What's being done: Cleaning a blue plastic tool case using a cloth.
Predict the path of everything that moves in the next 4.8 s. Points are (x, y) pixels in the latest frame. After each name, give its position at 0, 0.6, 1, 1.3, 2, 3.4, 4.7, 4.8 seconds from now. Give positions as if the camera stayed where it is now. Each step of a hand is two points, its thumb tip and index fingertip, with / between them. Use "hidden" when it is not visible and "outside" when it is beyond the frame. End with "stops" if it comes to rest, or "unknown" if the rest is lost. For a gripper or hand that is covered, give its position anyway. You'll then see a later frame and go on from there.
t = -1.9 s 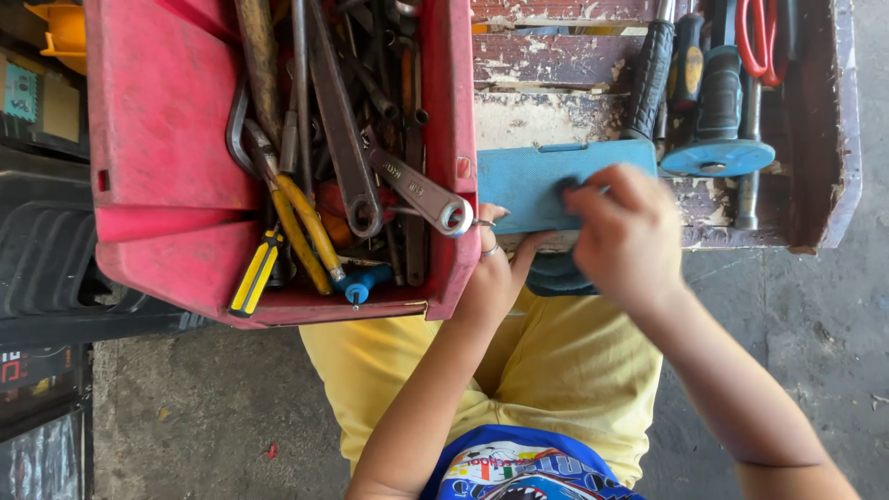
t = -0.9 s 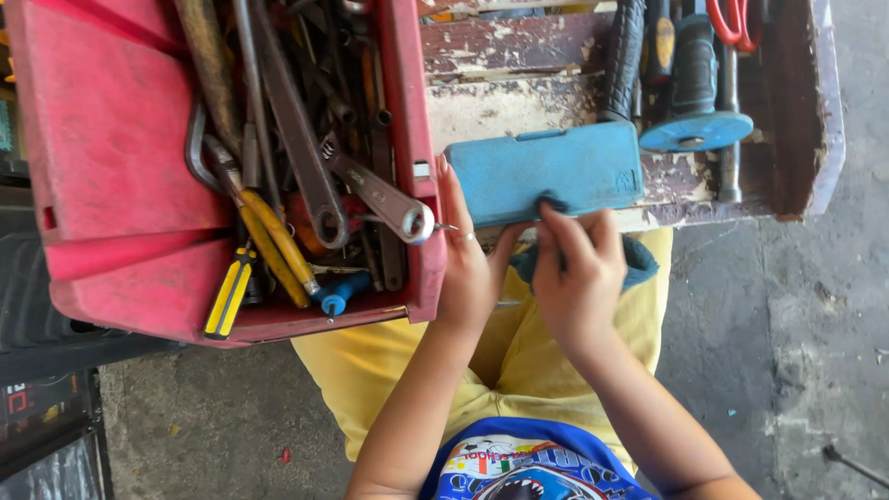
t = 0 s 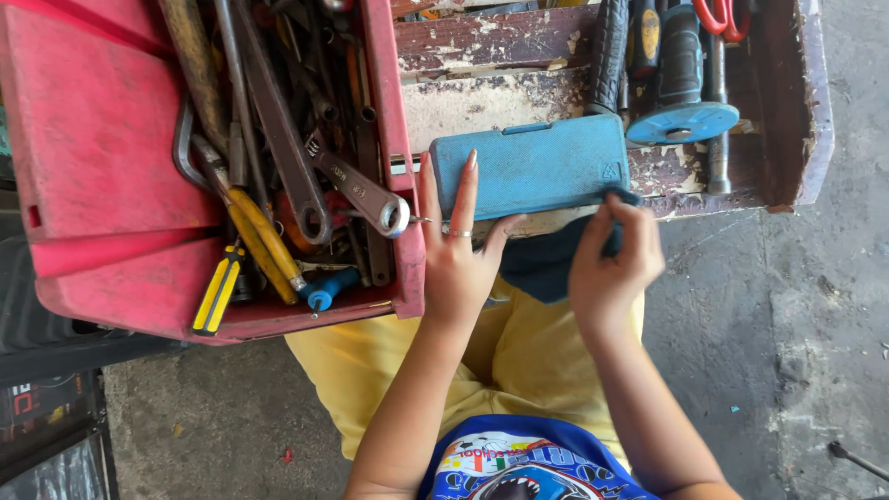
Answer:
dark teal cloth: (545, 262) (548, 266) (500, 279) (496, 270) (499, 203) (564, 267) (564, 274) (564, 276)
left hand: (518, 205)/(473, 158) (519, 205)/(469, 160) (505, 207)/(450, 159) (502, 199)/(424, 162) (494, 195)/(419, 163) (581, 202)/(566, 138) (589, 212)/(545, 114) (584, 217)/(544, 112)
right hand: (604, 208)/(604, 200) (620, 205)/(620, 196) (505, 221)/(499, 215) (520, 215)/(516, 209) (492, 214)/(487, 214) (604, 242)/(601, 202) (617, 224)/(608, 213) (611, 227)/(604, 212)

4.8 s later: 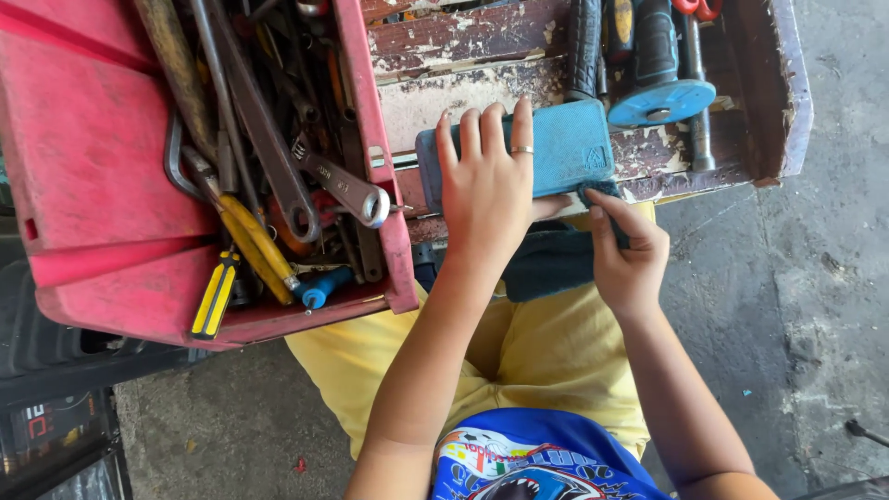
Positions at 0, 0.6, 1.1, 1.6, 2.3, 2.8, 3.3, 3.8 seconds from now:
left hand: (571, 201)/(522, 100) (571, 199)/(521, 100) (542, 160)/(523, 99) (531, 190)/(513, 100) (523, 175)/(518, 96) (530, 196)/(513, 100) stops
right hand: (599, 209)/(590, 195) (612, 193)/(595, 188) (579, 194)/(563, 184) (575, 189)/(565, 184) (561, 190)/(553, 192) (565, 197)/(557, 189) (577, 184)/(568, 181) (569, 189)/(572, 187)

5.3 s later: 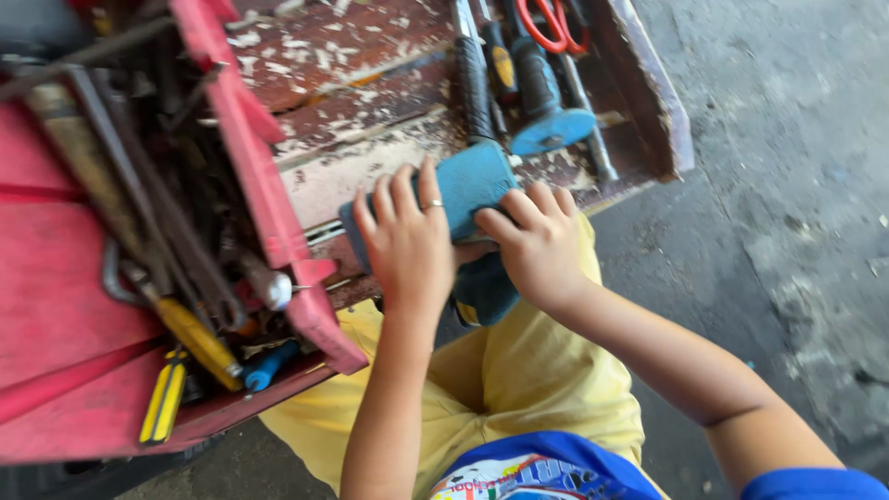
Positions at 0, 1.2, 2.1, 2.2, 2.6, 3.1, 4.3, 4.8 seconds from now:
dark teal cloth: (485, 289) (468, 229) (493, 280) (489, 282) (484, 289) stops
left hand: (436, 195)/(426, 161) (437, 198)/(428, 157) (472, 224)/(415, 161) (473, 229)/(416, 161) (445, 202)/(417, 167) (433, 196)/(419, 164) (414, 198)/(412, 163) (415, 195)/(411, 165)
right hand: (477, 220)/(490, 227) (456, 227)/(464, 230) (492, 219)/(501, 233) (486, 222)/(496, 234) (464, 228)/(476, 237) (482, 216)/(488, 227) (463, 223)/(470, 231) (478, 223)/(488, 234)

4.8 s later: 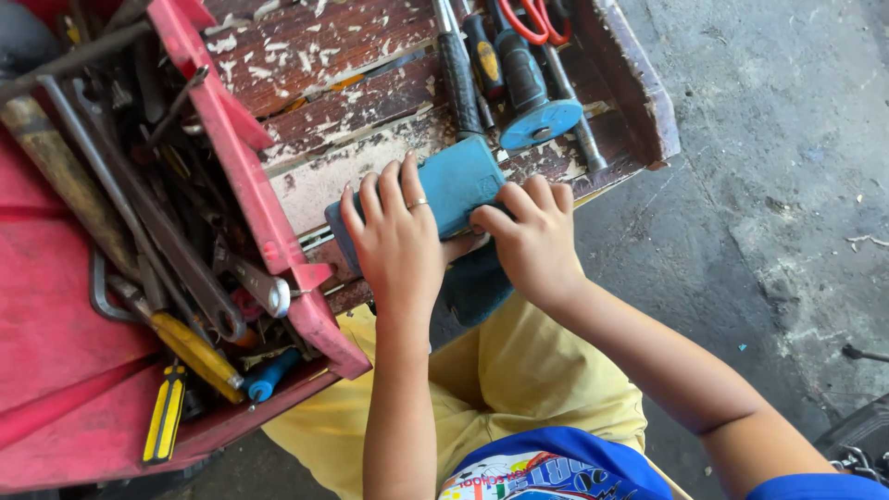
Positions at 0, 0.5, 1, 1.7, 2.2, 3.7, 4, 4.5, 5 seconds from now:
left hand: (412, 188)/(407, 158) (440, 212)/(407, 155) (419, 193)/(408, 160) (410, 191)/(404, 159) (417, 193)/(405, 158) (417, 191)/(407, 159) (430, 194)/(414, 155) (475, 254)/(411, 163) (445, 196)/(410, 168)
right hand: (475, 215)/(486, 226) (479, 214)/(494, 227) (455, 222)/(465, 237) (465, 223)/(486, 232) (470, 227)/(481, 235) (481, 215)/(492, 228) (490, 198)/(482, 223) (495, 206)/(508, 217) (487, 206)/(500, 217)

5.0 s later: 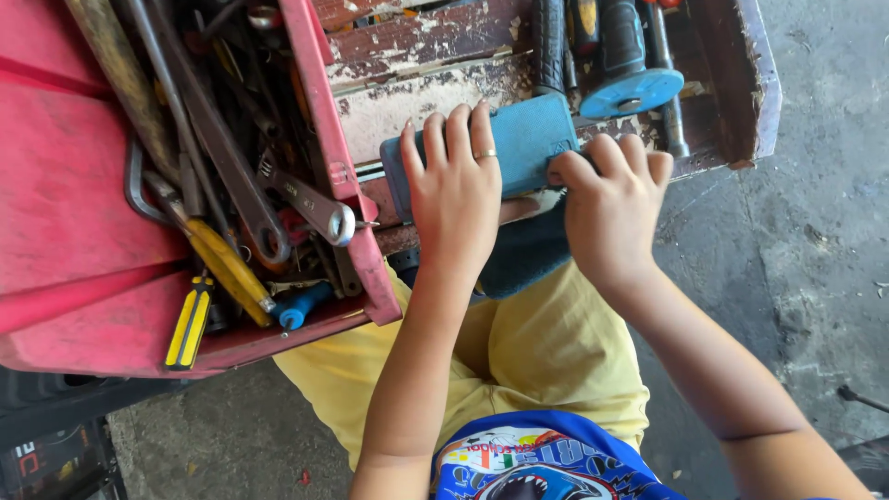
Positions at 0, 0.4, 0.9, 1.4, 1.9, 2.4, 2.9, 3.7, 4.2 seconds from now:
dark teal cloth: (528, 250) (532, 247) (533, 248) (521, 261) (536, 245) (609, 213) (610, 231) (573, 266) (550, 277)
left hand: (504, 148)/(478, 108) (525, 204)/(474, 102) (526, 206)/(473, 106) (475, 136)/(473, 78) (470, 138)/(475, 81) (538, 215)/(476, 83) (540, 211)/(474, 81) (551, 186)/(554, 138) (563, 199)/(554, 196)
right hand: (550, 165)/(564, 179) (555, 126)/(545, 146) (552, 135)/(541, 149) (508, 156)/(521, 170) (529, 105)/(533, 111) (704, 130)/(716, 143) (704, 160)/(714, 139) (634, 182)/(577, 159) (596, 201)/(571, 214)

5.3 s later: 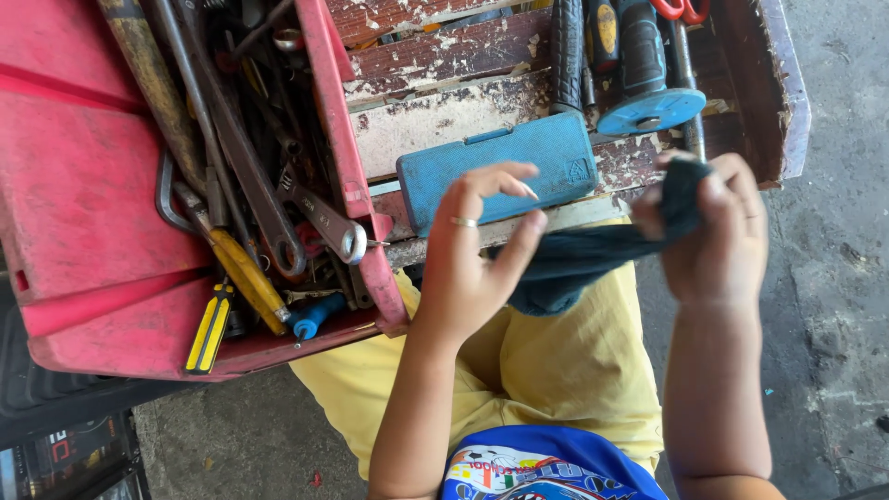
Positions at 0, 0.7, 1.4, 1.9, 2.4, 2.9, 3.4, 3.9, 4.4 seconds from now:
blue plastic tool case: (497, 172) (486, 182) (483, 177) (481, 175) (481, 176) (478, 176) (480, 175) (488, 169) (482, 167)
dark teal cloth: (583, 256) (554, 269) (548, 265) (551, 264) (548, 265) (535, 274) (536, 273) (554, 271) (544, 270)
left hand: (544, 215)/(520, 197) (507, 163)/(490, 139) (492, 149)/(485, 141) (491, 148)/(488, 138) (491, 149)/(490, 139) (481, 146)/(492, 135) (486, 145)/(491, 135) (506, 142)/(512, 130) (517, 116)/(500, 135)
right hand: (712, 180)/(702, 196) (590, 184)/(582, 190) (586, 177)/(572, 178) (618, 153)/(613, 158) (577, 161)/(576, 163) (573, 198)/(572, 207) (573, 175)/(575, 177) (653, 193)/(650, 205) (600, 194)/(609, 194)

